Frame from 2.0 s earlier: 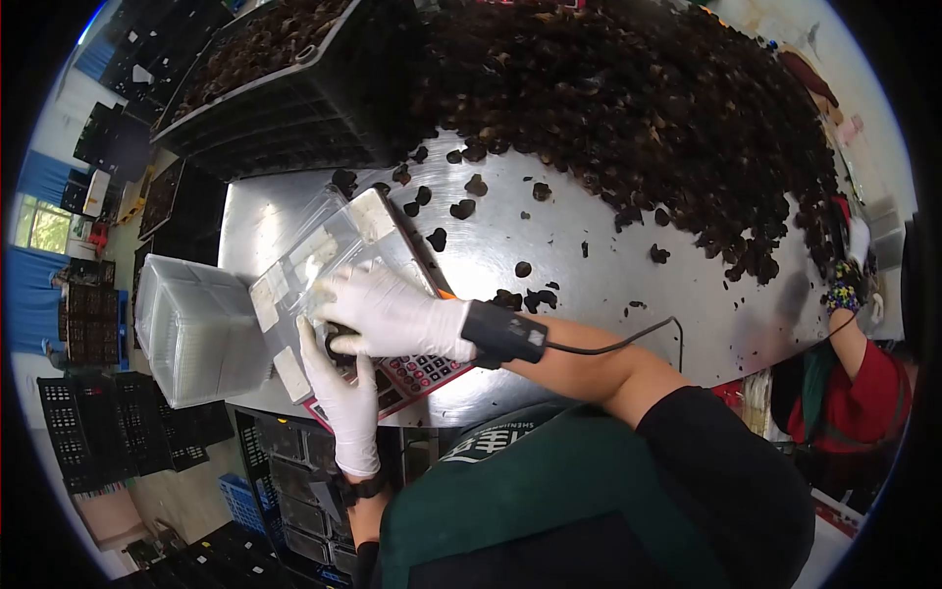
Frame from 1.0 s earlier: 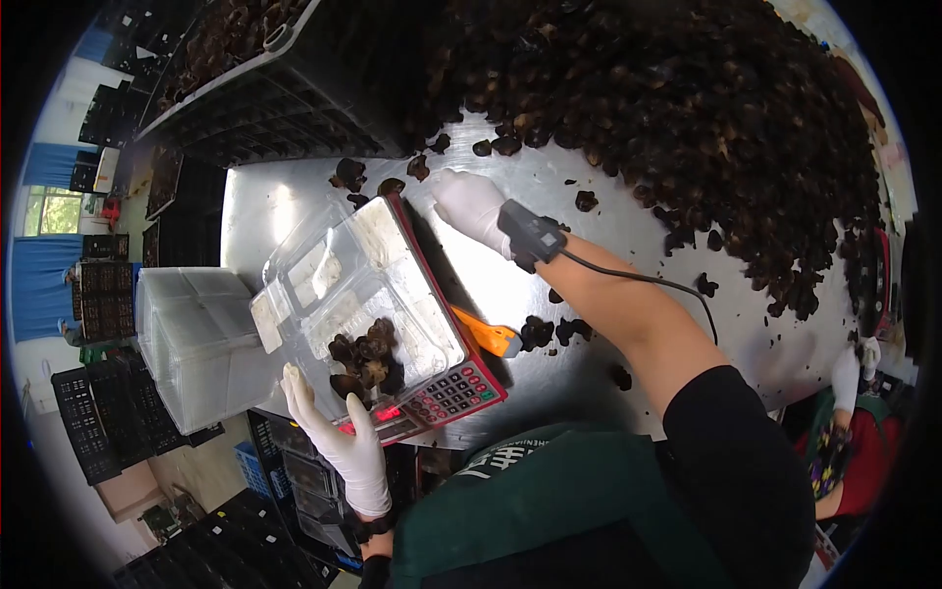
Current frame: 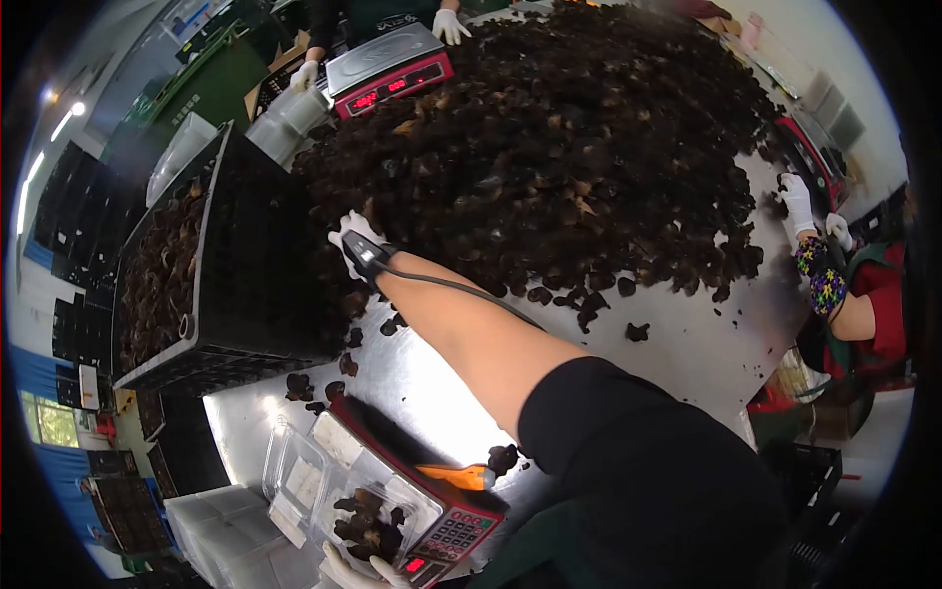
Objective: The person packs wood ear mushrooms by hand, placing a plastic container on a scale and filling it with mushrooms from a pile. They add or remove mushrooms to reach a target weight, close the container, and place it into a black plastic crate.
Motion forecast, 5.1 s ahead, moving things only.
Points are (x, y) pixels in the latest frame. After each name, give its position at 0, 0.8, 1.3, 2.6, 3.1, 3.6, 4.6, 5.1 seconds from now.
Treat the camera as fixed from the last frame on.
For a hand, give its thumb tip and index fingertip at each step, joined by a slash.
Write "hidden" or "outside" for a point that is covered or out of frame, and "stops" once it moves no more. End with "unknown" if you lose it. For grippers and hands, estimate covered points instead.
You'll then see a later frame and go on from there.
large handful of wood ear mushrooms: hidden hidden hidden (605, 364) (558, 370) (584, 378) (370, 568) (373, 563)
left hand: (374, 558)/(327, 545) (387, 574)/(341, 561) (397, 582)/(352, 572) (391, 576)/(350, 563) (398, 574)/(357, 563) (391, 577)/(349, 564) (372, 572)/(352, 571) (366, 566)/(358, 561)
right hand: (351, 262)/(338, 242) (525, 295)/(499, 263) (560, 380)/(529, 337) (603, 377)/(599, 354) (564, 373)/(550, 359) (568, 359)/(550, 362) (346, 546)/(347, 554) (349, 550)/(349, 551)

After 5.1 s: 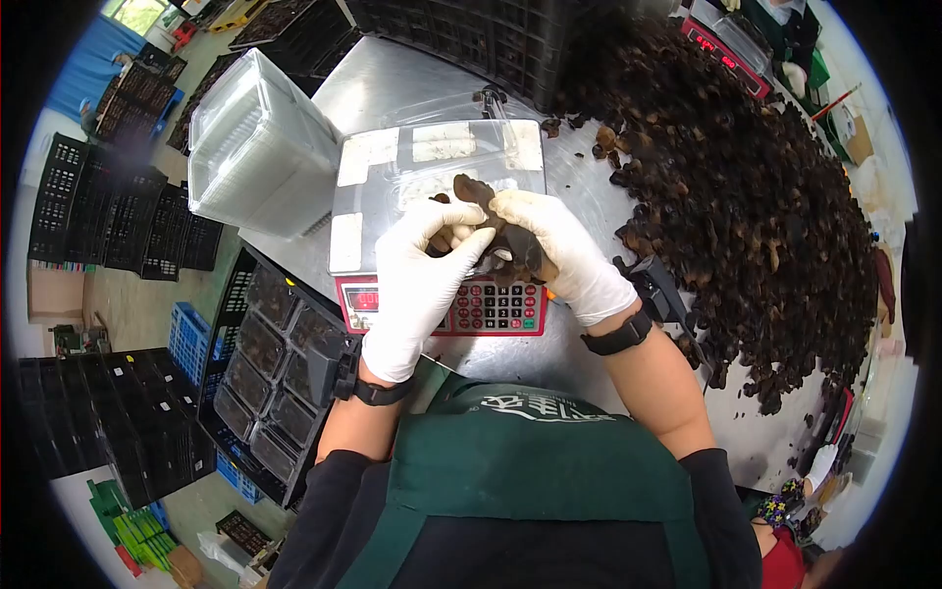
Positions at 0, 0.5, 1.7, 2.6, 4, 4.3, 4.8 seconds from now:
large handful of wood ear mushrooms: (503, 236) (494, 235) (475, 211) stops
bunch of wood ear mushroom pieces: hidden hidden hidden hidden hidden (631, 328) (667, 324)
left hand: (478, 234)/(480, 222) (469, 238)/(471, 220) (486, 253)/(504, 208) (434, 254)/(444, 197) (441, 249)/(434, 196) (484, 249)/(504, 210) (470, 252)/(520, 226)
right hand: (500, 202)/(484, 207) (487, 204)/(474, 214) (681, 351)/(705, 324) (619, 252)/(617, 234) (682, 340)/(696, 316) (627, 340)/(638, 314) (664, 328)/(673, 307)

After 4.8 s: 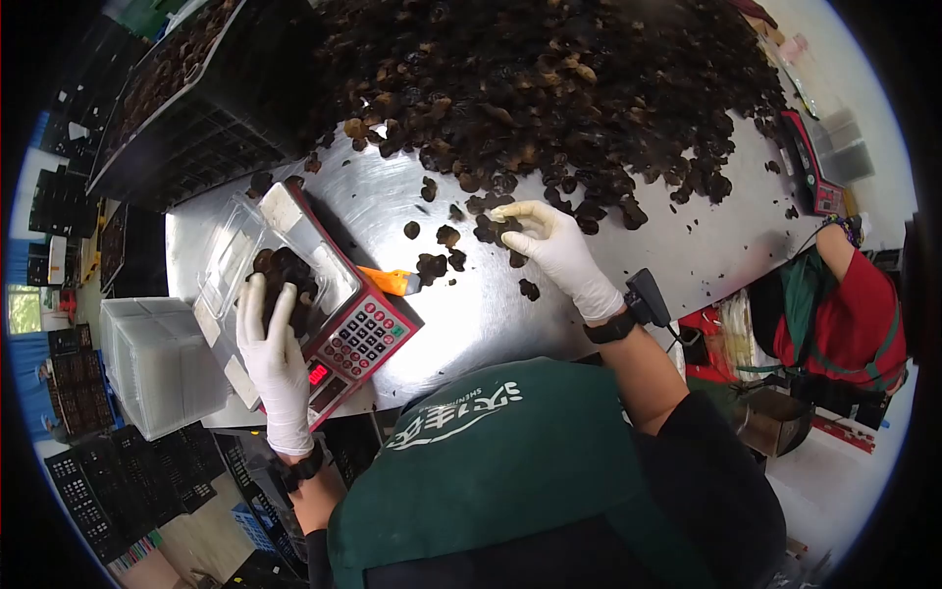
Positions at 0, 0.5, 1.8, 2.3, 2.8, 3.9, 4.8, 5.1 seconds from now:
clear plastic clamshell container: (269, 280) (269, 280) (269, 280) (269, 280) (269, 280) (269, 280) (267, 308) (269, 301)
large handful of wood ear mushrooms: (287, 280) (287, 280) (287, 280) (287, 280) (287, 280) (287, 280) (260, 308) (264, 302)
bunch of wood ear mushroom pieces: hidden hidden (622, 224) (618, 239) (529, 236) hidden hidden hidden
left hand: (282, 331)/(286, 287) (285, 325)/(278, 287) (282, 371)/(243, 339) (274, 373)/(236, 339) (249, 431)/(208, 412) (201, 403)/(172, 383) (256, 387)/(244, 352) (262, 372)/(230, 342)
right hand: (503, 235)/(497, 210) (521, 223)/(504, 216) (614, 224)/(615, 205) (610, 215)/(600, 215) (527, 206)/(505, 218) (357, 217)/(339, 205) (312, 263)/(306, 250) (308, 271)/(302, 255)

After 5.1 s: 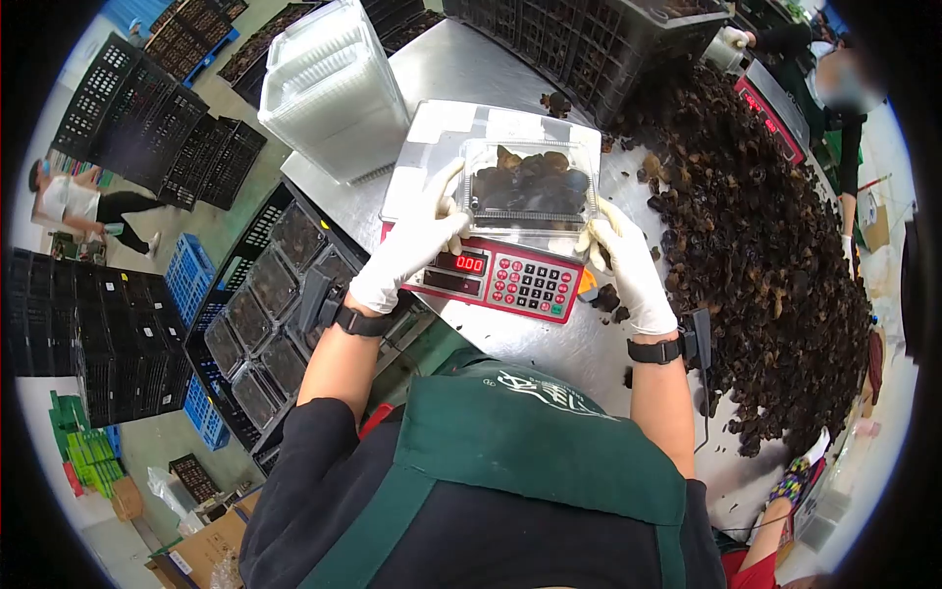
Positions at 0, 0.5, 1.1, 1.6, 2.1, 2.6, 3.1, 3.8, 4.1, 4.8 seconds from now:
clear plastic clamshell container: (530, 188) (527, 195) (494, 240) (291, 345) (327, 294) hidden hidden hidden hidden hidden
clear plastic clamshell container: hidden hidden hidden hidden hidden (346, 54) (443, 45) (534, 183) stops
large handful of wood ear mushrooms: (530, 186) (526, 191) (497, 238) (290, 346) (327, 294) hidden hidden hidden hidden hidden
handful of dark wood ear mushrooms: hidden hidden hidden hidden hidden hidden hidden (699, 377) (718, 388) (557, 164)
left hand: (467, 219)/(461, 167) (463, 223)/(457, 173) (427, 307)/(400, 235) (269, 341)/(280, 327) (284, 217)/(250, 187) (318, 88)/(315, 87) (436, 133)/(448, 113) (520, 232)/(544, 194) (511, 214)/(521, 185) (513, 231)/(526, 199)
right hand: (594, 218)/(586, 199) (597, 220)/(579, 209) (569, 263)/(562, 226) (505, 301)/(486, 280) (614, 353)/(600, 336) (629, 383)/(621, 367) (650, 388)/(652, 375) (703, 377)/(716, 372) (745, 384)/(739, 375) (553, 179)/(560, 153)

